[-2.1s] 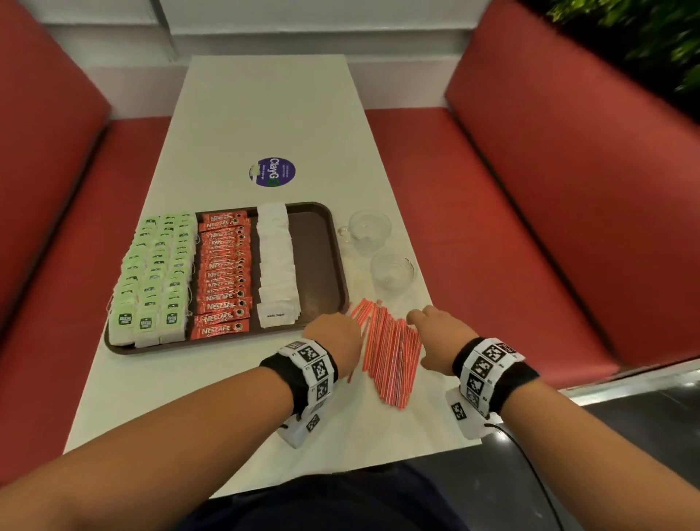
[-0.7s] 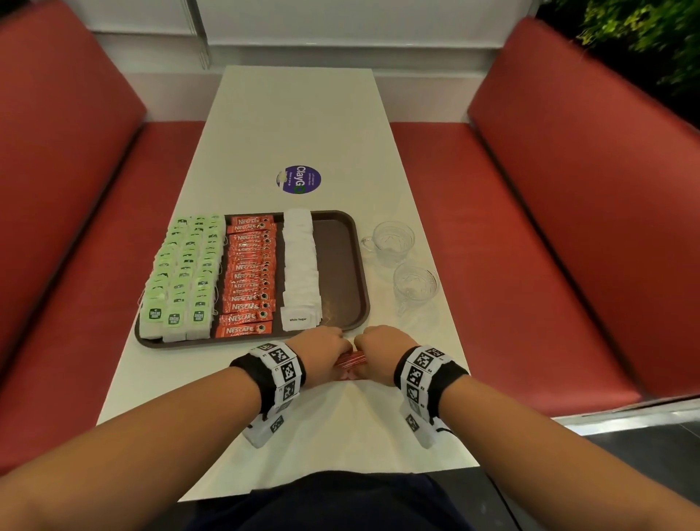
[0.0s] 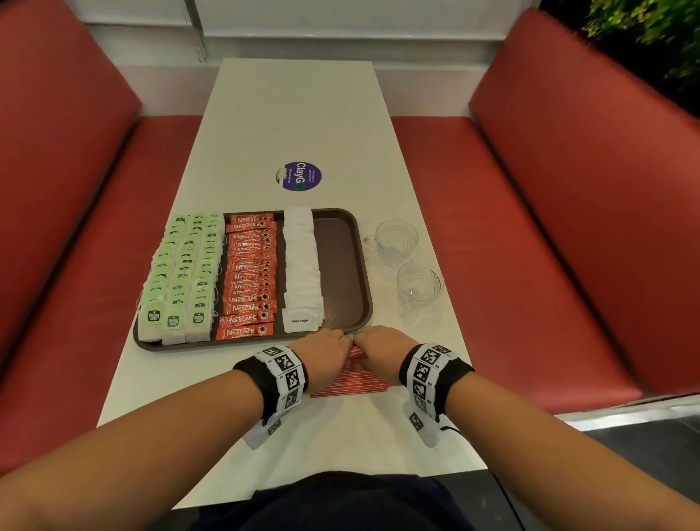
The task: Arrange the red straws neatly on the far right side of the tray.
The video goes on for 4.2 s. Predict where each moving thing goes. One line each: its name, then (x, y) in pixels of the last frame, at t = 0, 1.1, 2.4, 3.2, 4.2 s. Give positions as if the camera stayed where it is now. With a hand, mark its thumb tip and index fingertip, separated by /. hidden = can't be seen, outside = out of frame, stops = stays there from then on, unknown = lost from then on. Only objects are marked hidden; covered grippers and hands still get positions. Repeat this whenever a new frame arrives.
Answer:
bundle of red straws: (355, 353) (352, 334) (347, 291) (323, 270) (328, 286)
left hand: (349, 355)/(347, 343) (347, 339)/(342, 335) (360, 320)/(342, 278) (319, 218)/(307, 260) (340, 293)/(316, 292)
right hand: (357, 355)/(355, 350) (359, 333)/(359, 338) (334, 286)/(332, 295) (334, 244)/(331, 262) (329, 256)/(347, 282)

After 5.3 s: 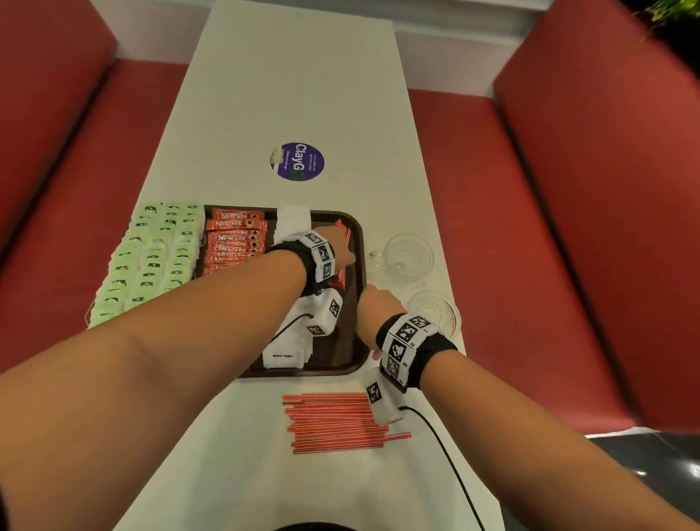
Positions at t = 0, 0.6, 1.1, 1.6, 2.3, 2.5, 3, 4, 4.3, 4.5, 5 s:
bundle of red straws: (337, 423) (337, 423) (337, 423) (340, 423) (344, 418) (343, 419) (338, 411) (329, 348) (336, 330) (315, 315) (318, 336)
left hand: (351, 253)/(335, 263) (353, 293)/(333, 255) (347, 296)/(345, 268) (327, 447)/(323, 399) (326, 421)/(319, 405) (331, 422)/(322, 402) (321, 411)/(317, 401) (346, 358)/(325, 328) (337, 319)/(318, 289) (296, 256)/(320, 283) (334, 351)/(311, 340)
right hand: (366, 318)/(366, 306) (365, 324)/(365, 308) (378, 329)/(377, 314) (357, 465)/(356, 400) (364, 425)/(366, 417) (365, 428)/(367, 424) (357, 418)/(353, 409) (330, 317)/(351, 353) (342, 295)/(357, 330) (334, 282)/(346, 317) (324, 306)/(331, 329)

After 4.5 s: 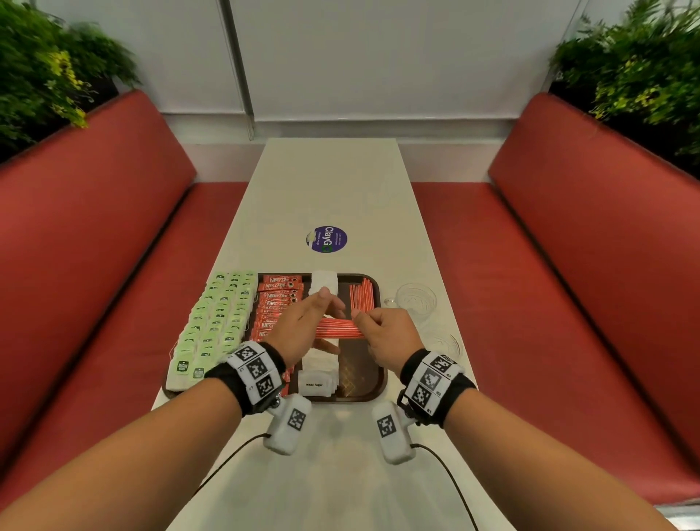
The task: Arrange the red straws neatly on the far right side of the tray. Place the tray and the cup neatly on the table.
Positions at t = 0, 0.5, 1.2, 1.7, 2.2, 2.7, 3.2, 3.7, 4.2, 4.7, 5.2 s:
bundle of red straws: (340, 328) (343, 347) (361, 357) (370, 359) (372, 356) (355, 289) stops
brown tray with packets: (279, 334) (279, 334) (279, 334) (279, 334) (279, 334) (282, 335) (282, 323) (286, 287) (289, 281) (283, 279) (283, 279)
clear glass cup: (416, 302) (416, 302) (416, 302) (416, 302) (416, 302) (416, 302) (416, 302) (416, 302) (416, 302) (416, 302) (414, 286)
clear glass cup: (443, 346) (443, 346) (443, 346) (443, 346) (443, 346) (443, 346) (443, 346) (443, 346) (443, 346) (443, 346) (425, 337)
left hand: (326, 284)/(343, 309) (355, 356)/(338, 357) (366, 358)/(354, 362) (376, 367)/(356, 356) (366, 380)/(358, 355) (243, 387)/(209, 319) (209, 392)/(191, 342) (221, 339)/(205, 300) (238, 326)/(200, 293) (394, 308)/(387, 267) (419, 302)/(412, 264)
right hand: (354, 308)/(364, 338) (347, 329)/(353, 347) (392, 384)/(387, 362) (393, 391)/(388, 369) (392, 393)/(389, 367) (347, 398)/(376, 337) (343, 374)/(374, 328) (343, 329)/(368, 292) (343, 319)/(364, 284) (416, 351)/(429, 305) (428, 362)/(420, 308)

